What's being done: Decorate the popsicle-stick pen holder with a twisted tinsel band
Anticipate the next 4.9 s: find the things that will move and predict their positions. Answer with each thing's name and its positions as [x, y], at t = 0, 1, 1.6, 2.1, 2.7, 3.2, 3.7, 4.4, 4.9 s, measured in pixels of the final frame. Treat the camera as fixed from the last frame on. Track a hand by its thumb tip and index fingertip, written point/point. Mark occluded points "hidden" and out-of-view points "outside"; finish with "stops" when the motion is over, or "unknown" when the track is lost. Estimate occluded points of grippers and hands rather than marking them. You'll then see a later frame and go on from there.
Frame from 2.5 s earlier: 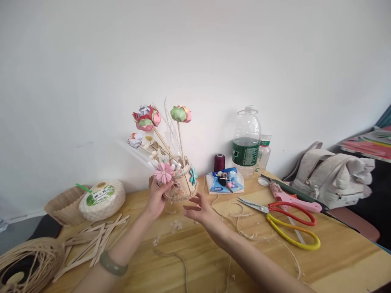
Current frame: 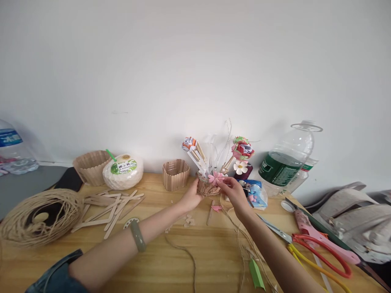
pink fabric flower: [216, 178] [210, 199] [217, 200] [221, 211] [224, 223] [226, 225] [232, 237] [240, 242] [237, 233]
red and yellow scissors: [304, 251] [304, 251] [304, 251] [304, 251] [297, 246] [287, 271] [281, 266] [281, 269] [302, 265]
left hand: [207, 197]/[207, 177] [200, 186]/[213, 200] [217, 202]/[219, 207] [221, 219]/[225, 216] [226, 227]/[225, 218] [226, 225]/[226, 223] [232, 238]/[238, 246] [237, 245]/[250, 252] [235, 235]/[239, 232]
right hand: [219, 178]/[218, 177] [217, 203]/[216, 204] [231, 214]/[241, 217] [226, 226]/[222, 219] [316, 259]/[312, 252] [297, 275]/[318, 286] [287, 276]/[302, 277] [282, 268]/[291, 274] [283, 264]/[309, 289]

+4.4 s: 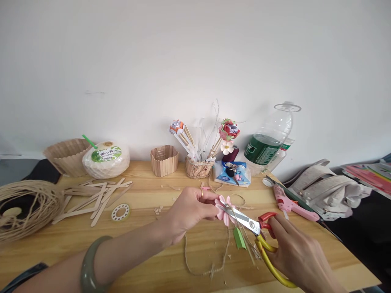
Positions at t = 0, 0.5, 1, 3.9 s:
pink fabric flower: [225, 209] [223, 203] [215, 203] [218, 205]
red and yellow scissors: [260, 230] [277, 224] [265, 210] [246, 205]
pink hot glue gun: [288, 203] [288, 203] [288, 203] [285, 227]
left hand: [223, 212]/[234, 216] [221, 205]/[225, 202] [211, 201]/[211, 203] [216, 208]/[217, 205]
right hand: [261, 229]/[268, 232] [262, 226]/[281, 241] [263, 214]/[272, 227] [274, 227]/[262, 230]

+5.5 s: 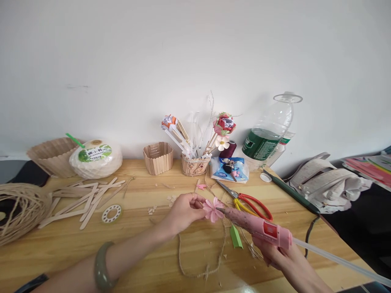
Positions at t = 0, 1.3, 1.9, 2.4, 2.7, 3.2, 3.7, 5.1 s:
decorated popsicle-stick pen holder with flowers: [195, 165] [195, 165] [195, 165] [195, 165] [195, 165] [191, 164] hidden [199, 190]
pink fabric flower: [214, 209] [214, 209] [210, 203] [192, 189] [178, 174] [173, 166] [166, 167] [172, 166]
pink hot glue gun: [260, 228] hidden hidden [274, 206] [269, 203] stops
left hand: [208, 213]/[211, 207] [209, 214]/[210, 206] [207, 207]/[208, 202] [190, 191]/[191, 188] [178, 174]/[177, 174] [170, 163]/[170, 164] [165, 169]/[164, 167] [164, 174]/[169, 169]

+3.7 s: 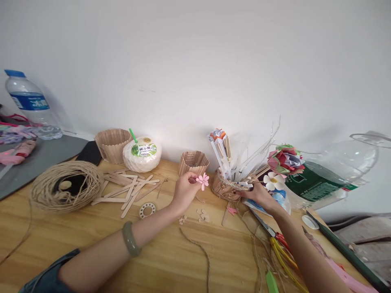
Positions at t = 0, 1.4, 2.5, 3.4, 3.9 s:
pink fabric flower: [203, 181] [231, 193] [233, 201] stops
left hand: [201, 183]/[201, 180] [217, 196]/[231, 197] [222, 213]/[233, 211] [220, 209]/[234, 209] [220, 213]/[236, 211]

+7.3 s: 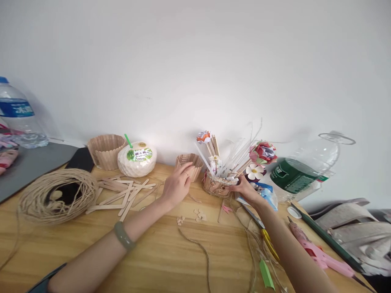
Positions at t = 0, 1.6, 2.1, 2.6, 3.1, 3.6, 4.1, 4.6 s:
white flower with yellow center: [255, 171] [230, 165] [232, 164] [235, 166] [244, 169] [253, 169] [257, 170] [258, 175]
left hand: [187, 177]/[196, 168] [209, 175]/[208, 173] unknown
right hand: [226, 186]/[228, 171] [232, 184]/[230, 179] [231, 182]/[228, 177] [231, 183]/[229, 178] [228, 191]/[234, 174] [233, 185]/[236, 175] [248, 170]/[246, 168] [249, 175]/[245, 172]

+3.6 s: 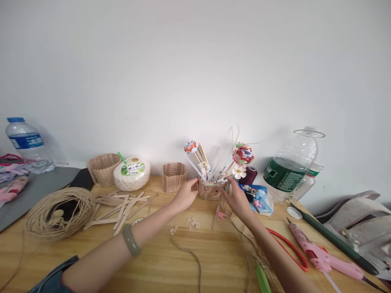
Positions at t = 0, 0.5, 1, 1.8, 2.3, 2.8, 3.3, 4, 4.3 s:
small plain popsicle-stick holder: [174, 177] [174, 177] [174, 177] [174, 177] [174, 177] [174, 177] [174, 177] [172, 177] [165, 200]
loose length of twine: [200, 283] [200, 283] [200, 283] [200, 283] [200, 283] [200, 283] [200, 283] outside [179, 247]
left hand: [201, 188]/[202, 178] [197, 186]/[197, 182] [191, 195]/[197, 189] [191, 198]/[197, 191] [175, 194]/[182, 190] [166, 220]/[178, 220] [166, 255]/[184, 255] [163, 179]/[171, 179] [156, 202]/[158, 204]
right hand: [223, 189]/[225, 179] [231, 172]/[231, 171] [231, 177]/[229, 175] [226, 180]/[227, 175] [214, 195]/[209, 191] [192, 216]/[182, 204] [214, 226]/[205, 220] [204, 258]/[199, 259] [186, 265]/[188, 259]

